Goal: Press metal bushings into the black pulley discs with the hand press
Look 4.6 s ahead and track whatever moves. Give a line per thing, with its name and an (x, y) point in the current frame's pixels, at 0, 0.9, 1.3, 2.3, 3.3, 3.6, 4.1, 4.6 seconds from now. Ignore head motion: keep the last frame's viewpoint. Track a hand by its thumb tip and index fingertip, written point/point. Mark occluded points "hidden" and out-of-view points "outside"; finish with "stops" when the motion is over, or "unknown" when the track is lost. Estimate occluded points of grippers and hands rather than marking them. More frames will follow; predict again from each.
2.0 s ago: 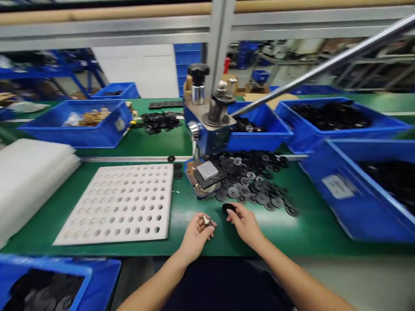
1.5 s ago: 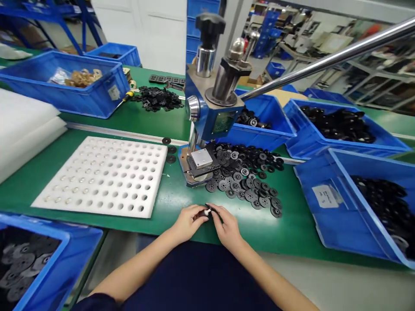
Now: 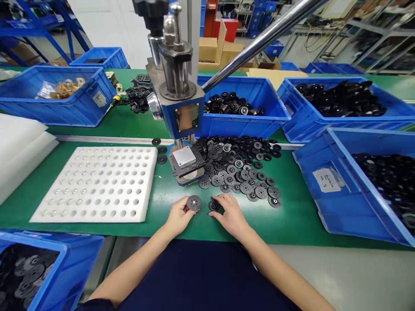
hand press lever with red knob: (263, 41) (263, 41) (263, 41) (263, 41) (263, 41) (263, 41) (330, 59) hidden
small metal bushing: (194, 204) (197, 205) hidden hidden (182, 145) stops
black pulley disc: (194, 203) (197, 205) (195, 209) (194, 208) (182, 151) stops
black pulley disc: (215, 206) (209, 204) (200, 209) (196, 207) (182, 154) stops
left hand: (197, 208)/(197, 207) (198, 208)/(200, 208) (197, 209)/(202, 207) (196, 208)/(199, 208) (190, 150)/(187, 145) (190, 150)/(190, 146) stops
right hand: (210, 212)/(211, 199) (206, 209)/(207, 198) (196, 214)/(196, 204) (193, 213)/(193, 202) (220, 199)/(215, 199) (280, 154)/(272, 137) unknown

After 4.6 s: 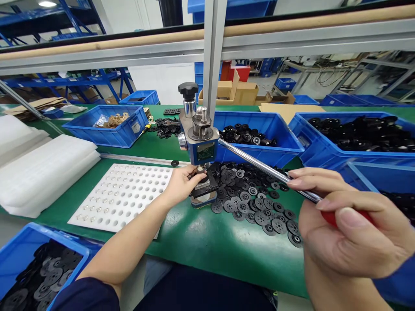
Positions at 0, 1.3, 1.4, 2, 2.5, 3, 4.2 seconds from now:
hand press lever with red knob: hidden (249, 183) (247, 181) (248, 184) (270, 183) (255, 106) (255, 106)
small metal bushing: (200, 169) (199, 172) (199, 170) (200, 174) (199, 177) (218, 241) (207, 241)
black pulley disc: (200, 175) (198, 177) (198, 176) (199, 179) (198, 182) (217, 240) (213, 245)
black pulley disc: (200, 177) (198, 180) (199, 178) (200, 181) (199, 185) (218, 242) (216, 246)
left hand: (204, 174)/(206, 173) (204, 174)/(200, 175) (204, 174)/(200, 175) (205, 174)/(200, 172) (204, 182)/(200, 181) (214, 237)/(217, 239) (210, 241)/(212, 236)

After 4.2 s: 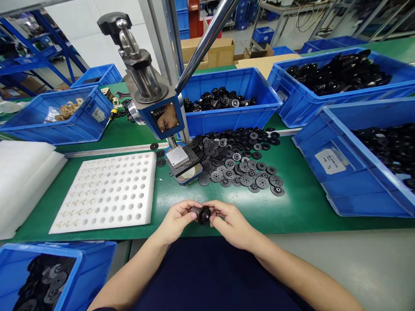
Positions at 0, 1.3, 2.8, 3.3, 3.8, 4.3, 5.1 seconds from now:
left hand: (199, 213)/(202, 208) (197, 209)/(203, 205) (206, 211)/(204, 205) (209, 225)/(207, 206) (200, 231)/(206, 216) (197, 216)/(203, 216) (204, 216)/(208, 218)
right hand: (211, 217)/(200, 211) (203, 209)/(203, 205) (212, 182)/(214, 177) (208, 193)/(206, 185) (194, 215)/(197, 222) (195, 212)/(199, 220) (193, 215)/(194, 193)

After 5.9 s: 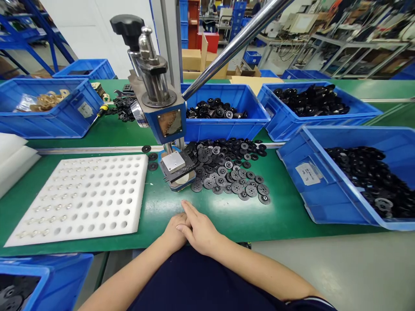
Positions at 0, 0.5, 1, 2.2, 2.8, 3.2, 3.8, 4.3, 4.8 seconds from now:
small metal bushing: hidden hidden hidden hidden (88, 166) (108, 173) (190, 205) stops
black pulley disc: hidden hidden hidden (218, 188) (221, 189) (225, 189) (211, 199) (197, 203) (200, 205)
left hand: (192, 221)/(195, 222) (192, 219)/(193, 206) (194, 222)/(196, 223) (97, 165)/(97, 163) (90, 166)/(91, 169) (94, 167)/(96, 174) (194, 208)/(190, 200) (195, 211)/(194, 205) (195, 210)/(194, 205)
right hand: (179, 226)/(179, 201) (187, 217)/(185, 196) (179, 227)/(182, 203) (219, 189)/(219, 181) (223, 189)/(223, 184) (221, 187)/(223, 182) (208, 200)/(205, 194) (196, 204)/(192, 200) (198, 206)/(192, 200)

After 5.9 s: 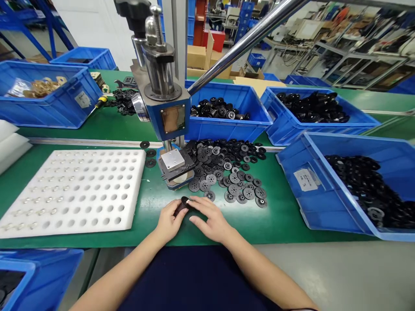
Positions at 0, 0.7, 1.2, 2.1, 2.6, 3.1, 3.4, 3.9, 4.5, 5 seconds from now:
small metal bushing: (184, 205) (182, 202) (181, 201) (185, 207) hidden hidden hidden hidden (151, 150) (174, 143)
black pulley disc: (185, 202) (182, 202) (181, 201) (185, 207) (184, 209) (184, 210) (184, 206) (186, 206) (165, 153) (173, 150)
black pulley disc: hidden (229, 171) (200, 209) (198, 204) (187, 210) (186, 210) (186, 206) (189, 206) (168, 153) (174, 153)
left hand: (186, 208)/(187, 204) (183, 205)/(183, 203) (182, 204)/(182, 203) (185, 210)/(187, 211) (186, 211)/(189, 208) (185, 211)/(190, 209) (183, 210)/(189, 208) (187, 209)/(187, 209) (166, 153)/(159, 149) (182, 150)/(179, 146)
right hand: (191, 219)/(186, 202) (225, 171)/(227, 165) (196, 212)/(197, 201) (195, 209)/(197, 198) (183, 215)/(186, 203) (182, 216)/(184, 204) (183, 212)/(183, 200) (194, 205)/(191, 196) (203, 201)/(201, 196) (212, 192)/(208, 189)

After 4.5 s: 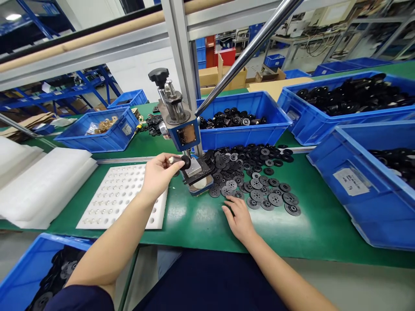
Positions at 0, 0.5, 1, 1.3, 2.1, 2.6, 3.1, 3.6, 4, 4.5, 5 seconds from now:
hand press lever with red knob: (246, 54) (246, 54) (246, 54) (258, 41) (275, 116) (267, 134) (249, 151) (242, 151) (240, 155) (234, 158) (227, 158)
small metal bushing: (174, 160) (191, 153) (189, 155) stops
left hand: (185, 162)/(179, 159) (198, 159)/(196, 155) (196, 161)/(195, 154) (195, 162)/(194, 156) (194, 161)/(194, 156) (194, 160)/(195, 156) (194, 160)/(195, 157) (194, 160)/(192, 157) stops
right hand: (224, 207)/(222, 202) (230, 196)/(227, 194) (291, 16)/(299, 3) unknown

